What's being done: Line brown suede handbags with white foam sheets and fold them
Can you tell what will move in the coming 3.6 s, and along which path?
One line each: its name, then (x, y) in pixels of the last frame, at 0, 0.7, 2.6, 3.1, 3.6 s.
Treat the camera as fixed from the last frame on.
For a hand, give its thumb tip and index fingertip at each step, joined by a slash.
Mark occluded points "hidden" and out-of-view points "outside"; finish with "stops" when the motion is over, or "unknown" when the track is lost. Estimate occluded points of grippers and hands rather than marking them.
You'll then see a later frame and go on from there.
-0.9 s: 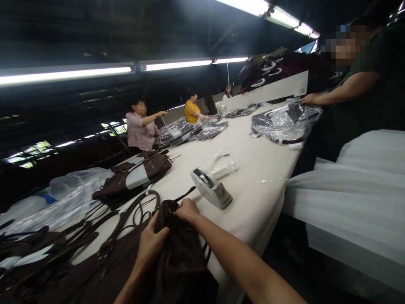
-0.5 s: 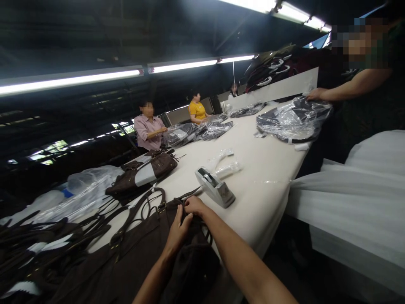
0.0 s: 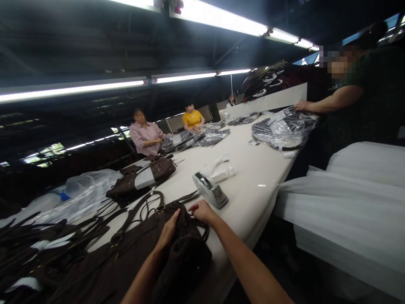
brown suede handbag: (144, 260) (146, 255) (141, 255) (138, 254) (124, 268)
left hand: (178, 213)/(180, 210) (168, 213)/(176, 209) (184, 209)/(181, 205) (183, 207)/(181, 204) unknown
right hand: (192, 213)/(187, 210) (189, 223)/(186, 221) (175, 204)/(170, 212) (184, 232)/(179, 250) (188, 253)/(185, 254)

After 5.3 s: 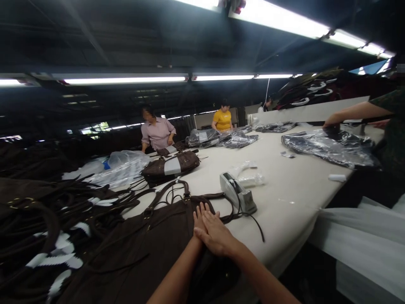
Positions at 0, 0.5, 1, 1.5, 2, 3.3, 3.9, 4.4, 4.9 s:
brown suede handbag: (166, 256) (157, 256) (155, 261) (154, 266) (145, 265) (130, 289) (136, 283) (136, 283) (139, 287)
left hand: (217, 213)/(210, 206) (195, 246)/(197, 228) (191, 247)/(189, 228) outside/(41, 297) outside outside outside outside outside
right hand: (193, 228)/(198, 211) (192, 229)/(199, 226) (190, 212)/(199, 198) (196, 211)/(201, 197) (114, 247)/(95, 257) (118, 270)/(117, 271) (129, 263)/(131, 266) (121, 267)/(113, 283) (90, 259)/(96, 259)

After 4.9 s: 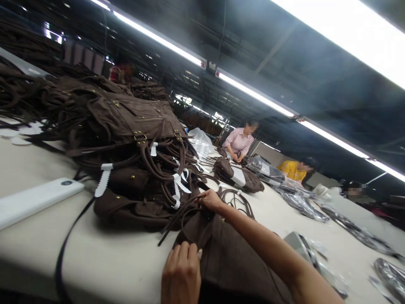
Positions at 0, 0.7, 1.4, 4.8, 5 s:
brown suede handbag: (235, 266) (242, 263) (239, 261) (231, 258) (240, 266)
left hand: (192, 251)/(195, 254) (191, 233)/(194, 236) (192, 242)/(191, 253) unknown
right hand: (194, 201)/(193, 204) (209, 224)/(193, 216) (210, 216)/(203, 216) (273, 251)/(280, 247) (279, 267)/(285, 250)

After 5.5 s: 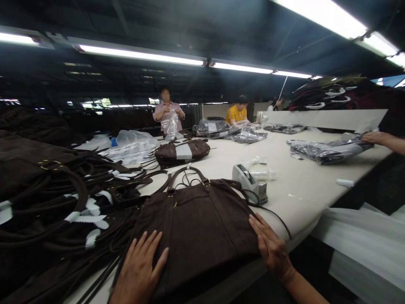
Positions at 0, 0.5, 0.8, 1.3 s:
left hand: (156, 259)/(163, 243) (160, 262)/(165, 243) (162, 264)/(163, 238) (169, 279)/(177, 245)
right hand: (258, 238)/(248, 221) (236, 226)/(231, 203) (233, 239)/(229, 217) (238, 249)/(228, 227)

